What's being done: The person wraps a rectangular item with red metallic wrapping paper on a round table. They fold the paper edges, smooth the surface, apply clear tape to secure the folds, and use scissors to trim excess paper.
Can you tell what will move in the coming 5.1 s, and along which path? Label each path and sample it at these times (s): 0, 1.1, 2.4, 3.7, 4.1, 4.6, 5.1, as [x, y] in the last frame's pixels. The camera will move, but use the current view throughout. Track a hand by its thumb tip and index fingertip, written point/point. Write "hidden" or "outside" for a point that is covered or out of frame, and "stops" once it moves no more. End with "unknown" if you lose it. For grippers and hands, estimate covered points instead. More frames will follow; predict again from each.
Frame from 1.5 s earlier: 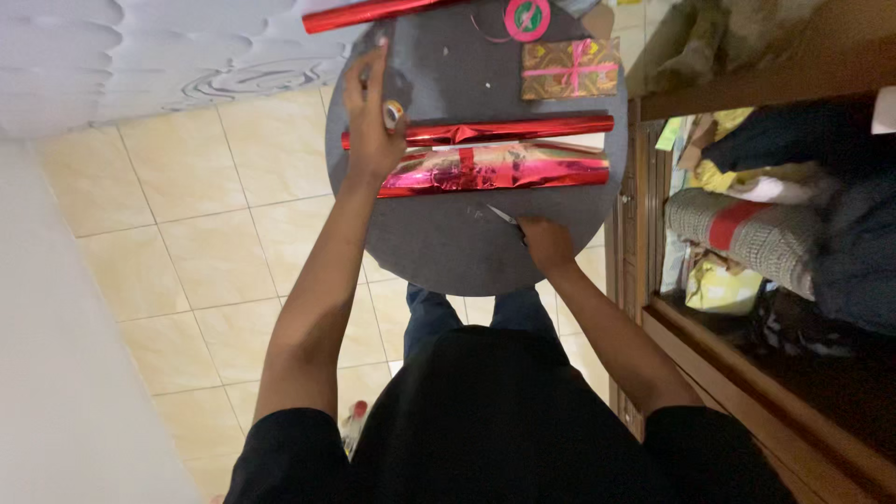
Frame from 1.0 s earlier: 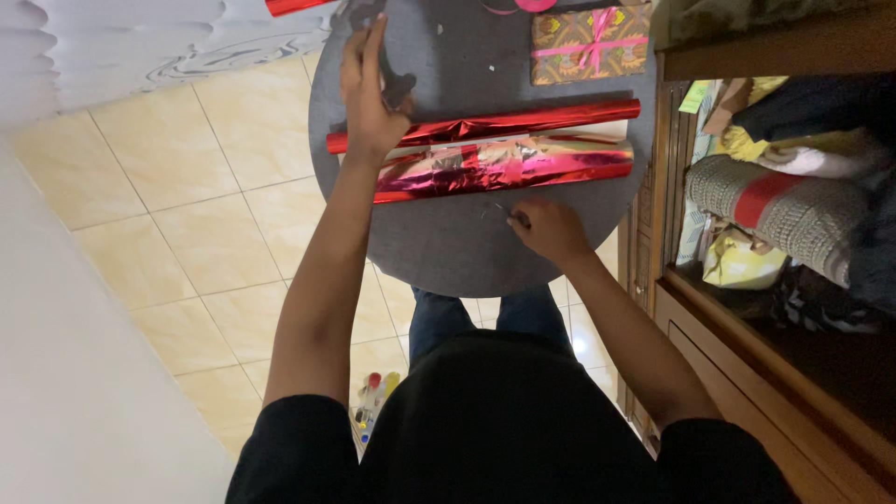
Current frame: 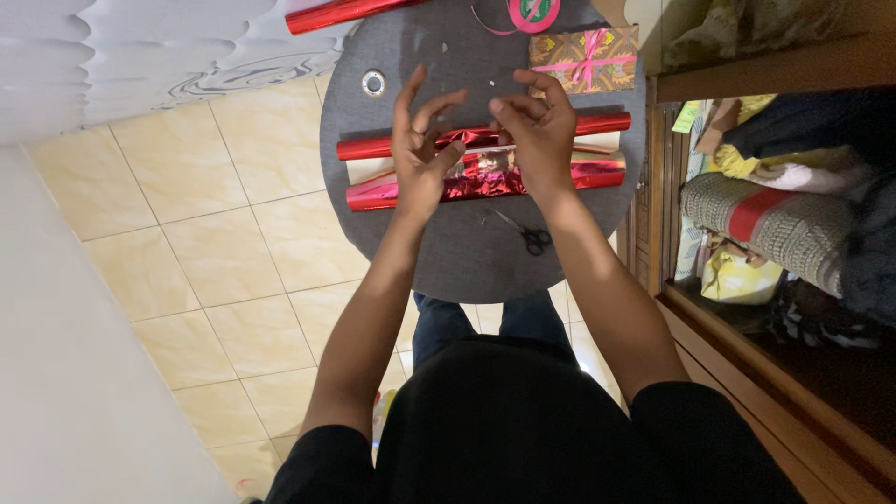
red metallic wrapping paper with box inside: [482, 160] [470, 152] [472, 151] [460, 162] stops
left hand: [459, 148]/[418, 71] [456, 159]/[447, 139] stops
right hand: [496, 106]/[517, 74] [468, 150]/[449, 120] [490, 129]/[478, 82] [451, 160]/[426, 104] [448, 160]/[424, 102] [452, 165]/[423, 100] [454, 137]/[430, 96]

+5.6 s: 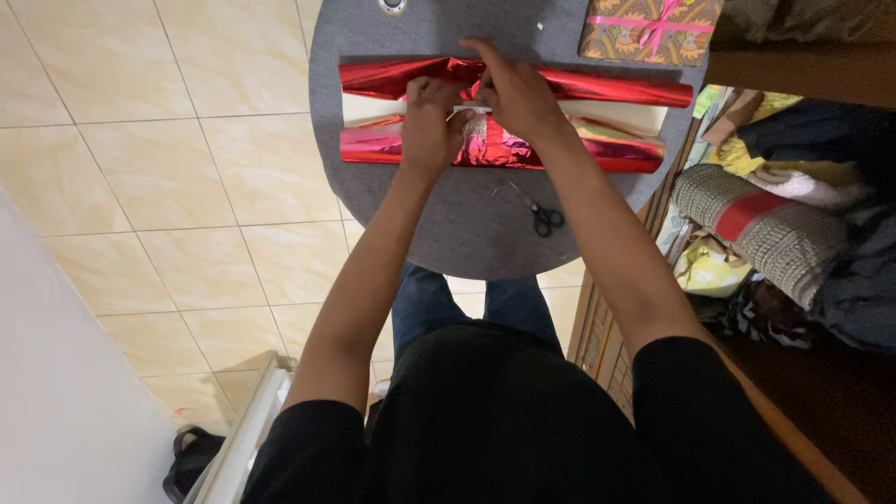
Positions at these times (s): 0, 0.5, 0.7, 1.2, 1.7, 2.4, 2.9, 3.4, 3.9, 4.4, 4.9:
red metallic wrapping paper with box inside: [487, 119] [487, 120] [489, 120] [501, 122] [504, 123] [495, 128] [490, 126] [500, 136] [502, 148] [497, 141] [437, 161]
small black-handled scissors: [536, 210] [536, 210] [536, 210] [536, 210] [536, 210] [536, 210] [536, 210] [542, 208] [581, 131] [626, 105] [626, 105]
left hand: [473, 112]/[468, 85] [470, 115]/[472, 91] [471, 116]/[475, 101] [479, 119]/[475, 108] [478, 119]/[475, 109] [474, 118]/[475, 109] [482, 151]/[422, 153] [477, 172]/[486, 138] [489, 174]/[496, 141] [480, 184]/[490, 119] [478, 194]/[405, 168]
right hand: [478, 99]/[465, 42] [480, 95]/[472, 50] [481, 86]/[490, 68] [521, 132]/[535, 106] [532, 124]/[539, 106] [523, 138]/[535, 129] [527, 135]/[536, 122] [536, 229]/[545, 209] [582, 145]/[586, 141] [615, 127]/[614, 119] [501, 222]/[501, 210]

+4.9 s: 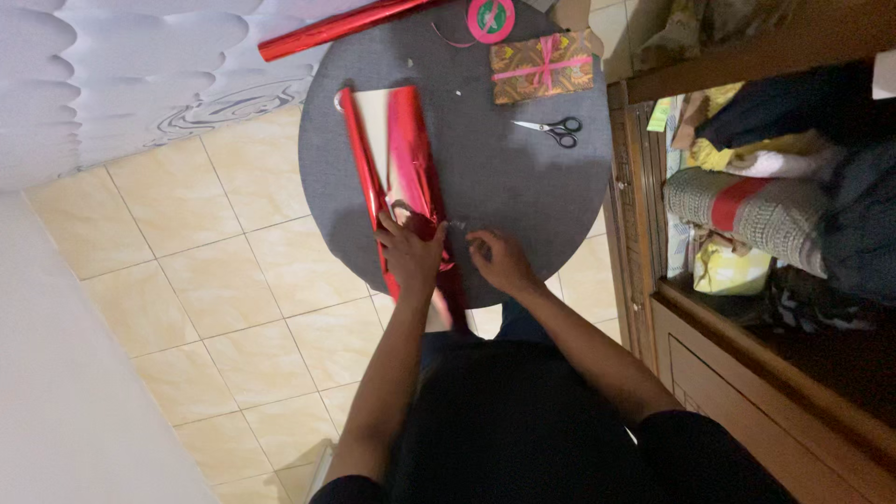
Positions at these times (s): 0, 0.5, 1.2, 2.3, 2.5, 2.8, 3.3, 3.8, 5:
red metallic wrapping paper with box inside: [406, 207] [443, 191] [446, 169] [446, 172] [446, 173] [447, 173] [442, 172] stops
left hand: [447, 228]/[380, 219] [454, 224]/[433, 202] [456, 223]/[441, 196] [459, 213]/[427, 184] [461, 213]/[427, 185] [458, 211]/[429, 185] [455, 213]/[429, 184] [425, 189]/[396, 155] [443, 218]/[441, 185]
right hand: [472, 249]/[471, 238] [479, 228]/[474, 178] [478, 207]/[481, 185] [482, 222]/[483, 178] [483, 223]/[481, 179] [484, 225]/[482, 185] [447, 194]/[436, 147] stops

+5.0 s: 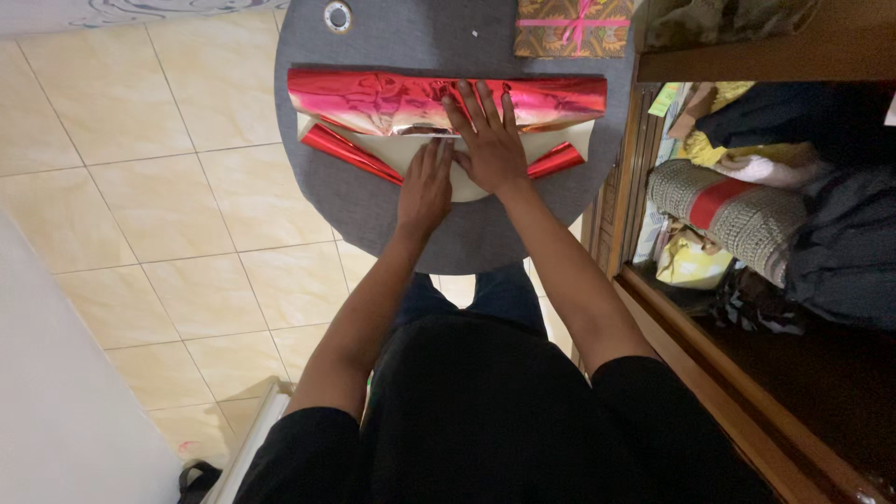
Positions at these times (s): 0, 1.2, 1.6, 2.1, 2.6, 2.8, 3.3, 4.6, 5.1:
right hand: [450, 156]/[446, 97] [478, 172]/[485, 147] [478, 174]/[494, 139] [477, 174]/[492, 138] [478, 173]/[489, 140] [479, 174]/[489, 142] [421, 136]/[407, 99] [395, 77]/[398, 65] [409, 89]/[415, 76]

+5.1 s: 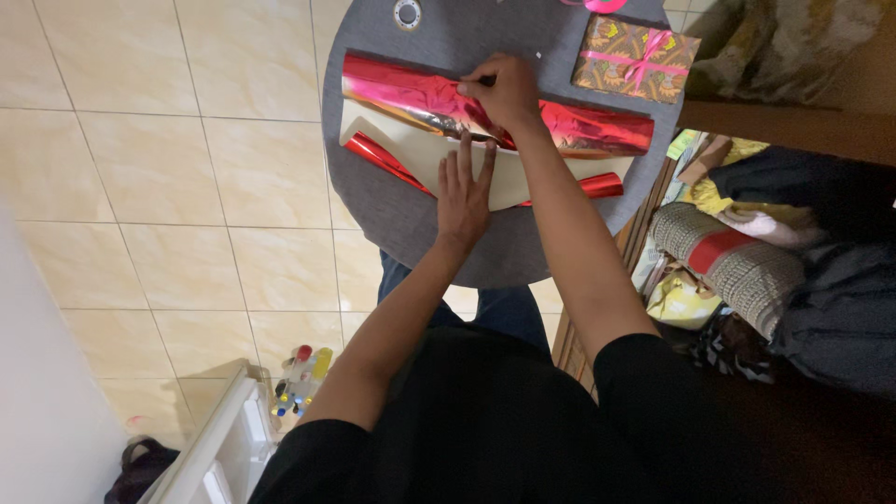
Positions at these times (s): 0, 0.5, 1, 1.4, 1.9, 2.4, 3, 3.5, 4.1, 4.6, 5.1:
left hand: [479, 185]/[490, 139] [481, 183]/[494, 138] [480, 184]/[492, 138] [487, 185]/[486, 147] [485, 184]/[491, 154] [487, 174]/[501, 141] [487, 179]/[480, 124] [487, 182]/[478, 126] [489, 182]/[481, 132] [489, 183]/[480, 136] [490, 180]/[481, 127]
right hand: [461, 90]/[470, 78] [466, 94]/[472, 72] [502, 154]/[510, 124] [505, 145]/[509, 116] [505, 139]/[510, 111] [509, 137]/[507, 111] [510, 143]/[540, 107] [525, 148]/[530, 129] [481, 145]/[478, 98] [479, 140]/[456, 111] [480, 84]/[478, 37]

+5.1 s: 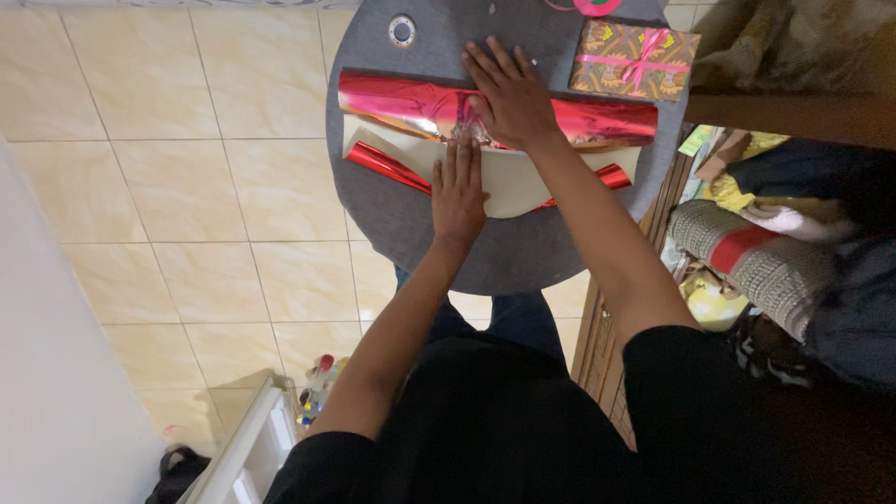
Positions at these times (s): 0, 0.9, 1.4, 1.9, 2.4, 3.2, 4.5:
left hand: [487, 191]/[474, 140] [483, 189]/[471, 139] [485, 190]/[472, 140] [486, 191]/[474, 139] [485, 186]/[477, 146] [484, 186]/[490, 149] [485, 186]/[489, 152]
right hand: [471, 98]/[466, 53] [450, 90]/[460, 81] [492, 140]/[499, 105] [488, 149]/[500, 85] [499, 162]/[508, 92] [514, 162]/[527, 105] [510, 132]/[508, 112]

